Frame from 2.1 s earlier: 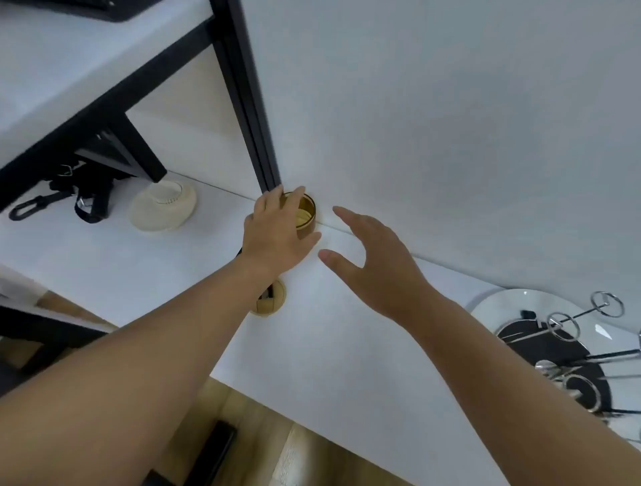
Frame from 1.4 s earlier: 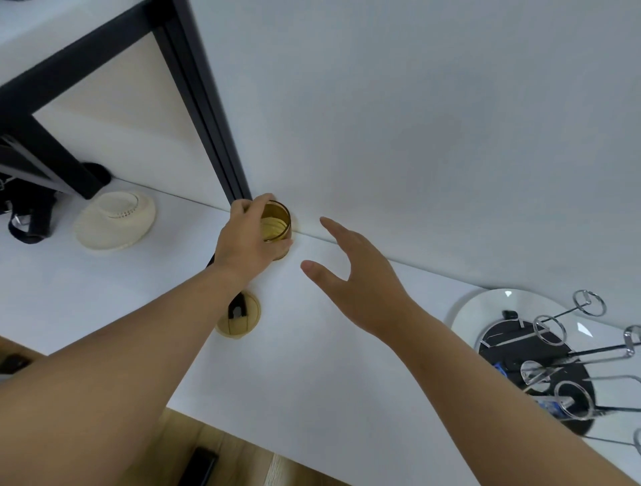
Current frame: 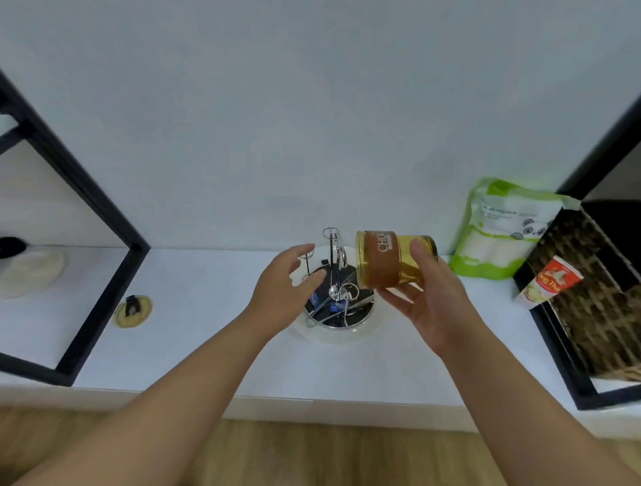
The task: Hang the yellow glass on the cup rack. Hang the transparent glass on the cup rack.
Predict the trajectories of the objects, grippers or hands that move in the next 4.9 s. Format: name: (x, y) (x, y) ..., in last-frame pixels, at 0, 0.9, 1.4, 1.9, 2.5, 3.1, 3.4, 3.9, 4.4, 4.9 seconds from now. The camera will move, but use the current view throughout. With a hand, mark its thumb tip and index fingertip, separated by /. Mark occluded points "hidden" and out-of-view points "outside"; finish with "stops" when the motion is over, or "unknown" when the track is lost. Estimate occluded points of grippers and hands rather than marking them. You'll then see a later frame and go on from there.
yellow glass with brown sleeve: (396, 260) (346, 288) (343, 296) (322, 299) (313, 293) (314, 293) (307, 296) (307, 296) (307, 296) hidden
left hand: (323, 271)/(314, 243) (303, 290)/(312, 283) (314, 287)/(318, 278) (315, 262)/(313, 255) (313, 283)/(312, 260) (315, 281)/(313, 260) (320, 247)/(320, 226) unknown
right hand: (409, 244)/(402, 244) (333, 305)/(349, 260) (329, 311)/(355, 271) (330, 317)/(350, 268) (345, 298)/(344, 284) (346, 298)/(348, 282) (363, 266)/(364, 247) unknown

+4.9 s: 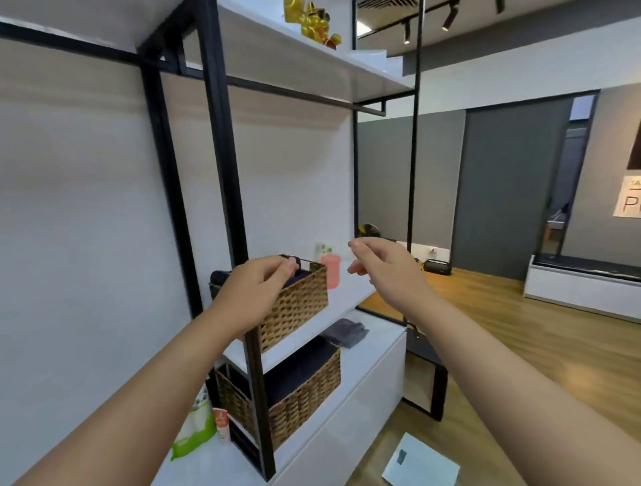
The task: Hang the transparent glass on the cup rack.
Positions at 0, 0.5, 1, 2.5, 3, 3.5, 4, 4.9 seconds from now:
transparent glass with cartoon face: (357, 255) (357, 255) (357, 255) (357, 255) (359, 252) (382, 224) (400, 213) (374, 261)
left hand: (292, 257)/(302, 272) (389, 229)/(393, 236) (400, 227)/(400, 227) (368, 249)/(355, 241) (368, 247)/(356, 242) (393, 219)/(381, 209) (419, 206)/(402, 194) (411, 253)/(378, 246)
right hand: (356, 239)/(345, 245) (439, 226)/(430, 229) (431, 219)/(428, 220) (381, 238)/(380, 232) (376, 241)/(376, 234) (394, 217)/(391, 219) (407, 219)/(398, 202) (408, 267)/(376, 242)

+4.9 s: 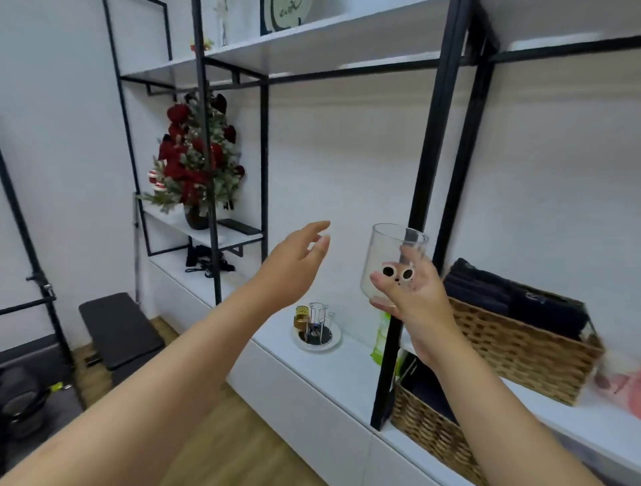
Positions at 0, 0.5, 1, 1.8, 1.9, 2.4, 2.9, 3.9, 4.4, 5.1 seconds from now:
transparent glass with cartoon face: (394, 265) (299, 235) (302, 220) (291, 229) (289, 229) (295, 246) (299, 280) (297, 301) (297, 306) (297, 307)
left hand: (326, 234)/(330, 219) (237, 241)/(238, 226) (264, 221)/(261, 210) (282, 229)/(287, 223) (284, 232)/(289, 226) (285, 247)/(290, 242) (293, 287)/(299, 283) (301, 312)/(307, 307) stops
right hand: (371, 273)/(397, 244) (287, 243)/(309, 222) (292, 229)/(306, 214) (289, 242)/(308, 234) (287, 241)/(307, 235) (294, 261)/(313, 258) (301, 294)/(319, 293) (303, 319)/(314, 311) (303, 326)/(314, 317) (299, 330)/(313, 320)

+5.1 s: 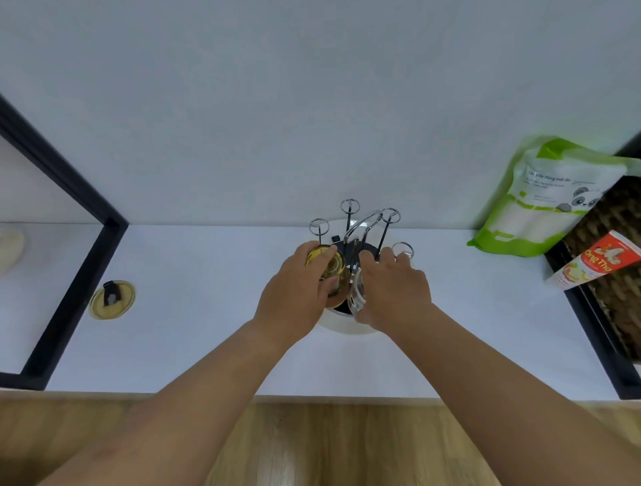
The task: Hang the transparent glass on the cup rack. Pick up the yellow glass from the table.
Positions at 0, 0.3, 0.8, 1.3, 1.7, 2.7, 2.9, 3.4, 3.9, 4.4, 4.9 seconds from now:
yellow glass with brown sleeve: (330, 273) (325, 267) (329, 235) (329, 235) (329, 235) (329, 235) (329, 235) (329, 235) hidden hidden hidden
transparent glass with cartoon face: (360, 289) (362, 290) (343, 286) (337, 286) (340, 288) (340, 288) (340, 288) hidden hidden hidden hidden
metal cup rack with round base: (349, 276) (349, 276) (359, 276) (358, 279) (374, 286) (374, 286) (374, 286) (374, 286) hidden hidden hidden
right hand: (358, 315)/(367, 263) (357, 328)/(367, 257) (381, 294)/(373, 263) (366, 283)/(363, 261) (366, 285)/(363, 262) unknown

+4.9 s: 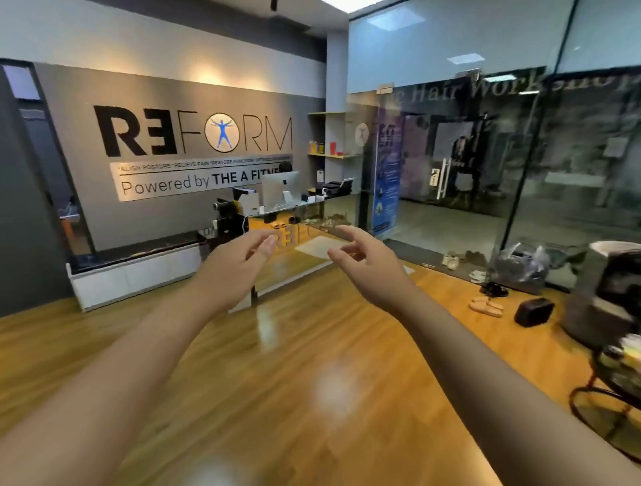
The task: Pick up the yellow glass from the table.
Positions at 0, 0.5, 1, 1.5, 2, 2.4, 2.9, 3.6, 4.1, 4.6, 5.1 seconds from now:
left hand: (270, 237)/(279, 230) (380, 219)/(386, 216) (467, 193)/(472, 190) (549, 194)/(559, 194) outside outside outside outside outside outside outside
right hand: (332, 245)/(336, 222) (423, 224)/(429, 212) (503, 198)/(511, 191) (585, 201)/(600, 195) outside outside outside outside outside outside outside

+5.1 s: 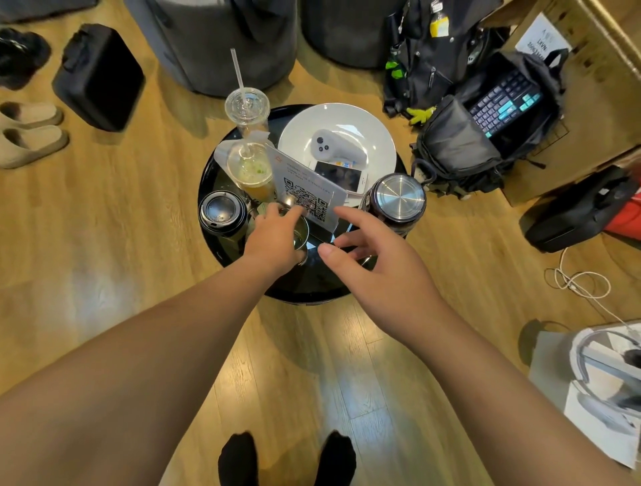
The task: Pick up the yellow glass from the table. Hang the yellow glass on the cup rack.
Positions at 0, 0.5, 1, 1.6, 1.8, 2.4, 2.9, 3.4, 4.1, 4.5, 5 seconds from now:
yellow glass with dots: (291, 234) (284, 185) hidden hidden hidden hidden hidden hidden hidden hidden hidden
left hand: (299, 252)/(303, 212) (303, 214)/(298, 148) unknown
right hand: (325, 247)/(333, 205) (301, 235)/(333, 164) unknown

